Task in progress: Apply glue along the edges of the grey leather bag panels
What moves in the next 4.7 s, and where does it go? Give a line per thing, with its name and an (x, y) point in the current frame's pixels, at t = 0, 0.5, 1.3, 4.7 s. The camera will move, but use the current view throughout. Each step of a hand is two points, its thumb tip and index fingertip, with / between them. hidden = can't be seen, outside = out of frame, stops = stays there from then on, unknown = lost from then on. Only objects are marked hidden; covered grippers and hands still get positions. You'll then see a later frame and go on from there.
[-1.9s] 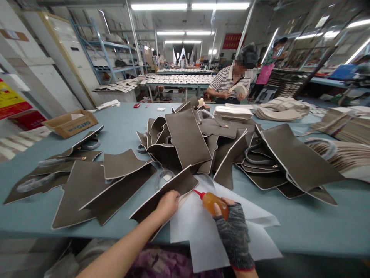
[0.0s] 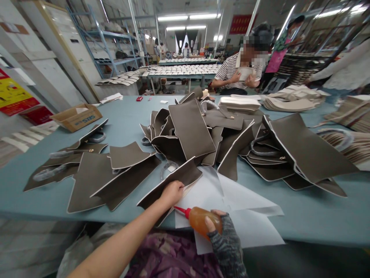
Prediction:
glue bottle with red nozzle: (203, 221) (199, 227) (232, 207) hidden
grey leather bag panel: (171, 184) (171, 184) (171, 184) (121, 147)
grey leather bag panel: (87, 137) (87, 137) (87, 137) (182, 190)
left hand: (182, 188)/(186, 189) (182, 188)/(186, 189) (180, 196)/(189, 192) (180, 207)/(182, 201)
right hand: (207, 215)/(213, 213) (202, 220)/(207, 218) (238, 210)/(225, 199) unknown

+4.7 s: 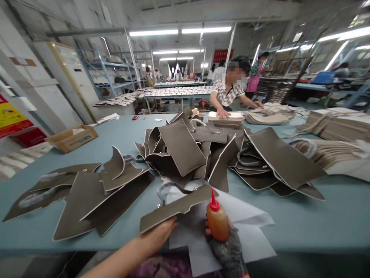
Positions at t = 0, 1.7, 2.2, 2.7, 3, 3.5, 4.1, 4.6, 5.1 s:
glue bottle with red nozzle: hidden hidden hidden (220, 222) (216, 220) (210, 213) (208, 216) (203, 229) (195, 239)
grey leather bag panel: (175, 207) hidden hidden (157, 203) (160, 202) stops

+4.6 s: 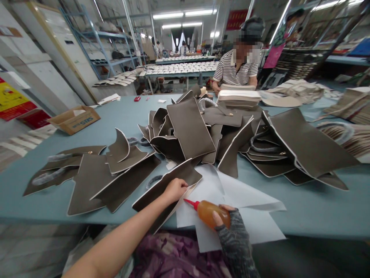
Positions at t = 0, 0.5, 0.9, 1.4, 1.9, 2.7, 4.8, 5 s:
glue bottle with red nozzle: (212, 215) (204, 224) (200, 231) (197, 235) (246, 215) (233, 211) (229, 205) (229, 205)
grey leather bag panel: (168, 185) (168, 184) (168, 184) (168, 184) (168, 184) (173, 189) (137, 139) (137, 139)
grey leather bag panel: (73, 154) (73, 154) (73, 154) (73, 154) (73, 154) (73, 154) (165, 187) (160, 184)
left hand: (185, 189)/(189, 188) (185, 189)/(189, 188) (186, 189)/(189, 189) (186, 189)/(189, 188) (187, 191)/(190, 188) (163, 200)/(172, 190) (167, 166)/(175, 162) (178, 202)/(175, 190)
right hand: (216, 213)/(221, 208) (207, 219)/(213, 215) (203, 224)/(208, 220) (200, 227)/(204, 223) (255, 209)/(234, 205) (238, 202)/(226, 199) (237, 199)/(222, 197) (238, 200)/(225, 196)

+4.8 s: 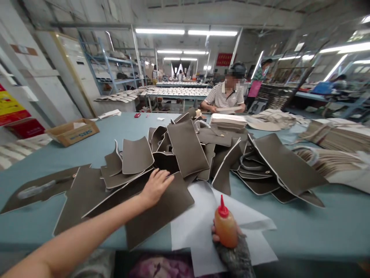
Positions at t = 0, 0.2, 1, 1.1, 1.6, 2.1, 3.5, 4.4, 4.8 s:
glue bottle with red nozzle: (225, 226) (225, 226) (220, 231) (220, 229) (217, 220) (215, 220) (203, 252) (196, 264) (229, 239)
left hand: (166, 183)/(173, 179) (174, 222)/(172, 209) (176, 211)/(176, 215) (179, 209)/(180, 212) (180, 209)/(183, 212) (181, 210)/(183, 213) (181, 210)/(183, 213) (180, 210)/(183, 213) (183, 213)/(184, 212)
right hand: (233, 219)/(218, 217) (233, 220)/(221, 216) (227, 223)/(228, 221) (224, 223)/(229, 221) (220, 220)/(225, 214) (218, 221)/(222, 214) (207, 250)/(211, 244) (200, 253)/(203, 250) (240, 227)/(223, 225)

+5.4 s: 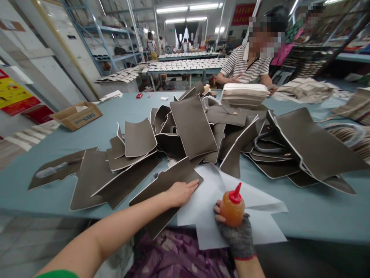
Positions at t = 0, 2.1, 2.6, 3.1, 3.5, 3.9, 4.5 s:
glue bottle with red nozzle: (232, 208) hidden hidden (227, 207) (228, 205) stops
grey leather bag panel: (166, 186) (138, 130) stops
grey leather bag panel: (58, 168) (38, 176) (71, 182) (135, 193) (165, 174) (163, 170) (168, 178)
left hand: (191, 195)/(199, 187) (64, 179)/(60, 174) unknown

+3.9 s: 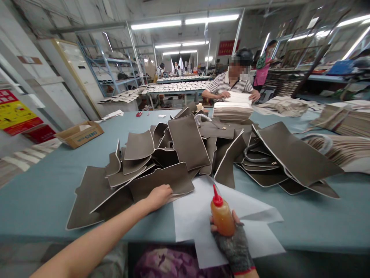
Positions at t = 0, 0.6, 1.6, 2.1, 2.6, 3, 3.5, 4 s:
glue bottle with red nozzle: (222, 215) (221, 213) (215, 207) (211, 213) (206, 222) (200, 230) (191, 241) hidden
grey leather bag panel: (161, 182) (167, 191) stops
left hand: (172, 197)/(173, 198) (186, 198)/(186, 199) (186, 200)/(186, 199) (187, 199)/(186, 199) (188, 199)/(186, 199) (188, 199)/(186, 199) (189, 199)/(186, 199) (185, 201)/(188, 201)
right hand: (230, 211)/(221, 211) (225, 210)/(231, 207) (217, 207)/(222, 201) (213, 212)/(219, 207) (208, 218)/(214, 215) (201, 224)/(208, 221) (194, 234)/(199, 230) unknown

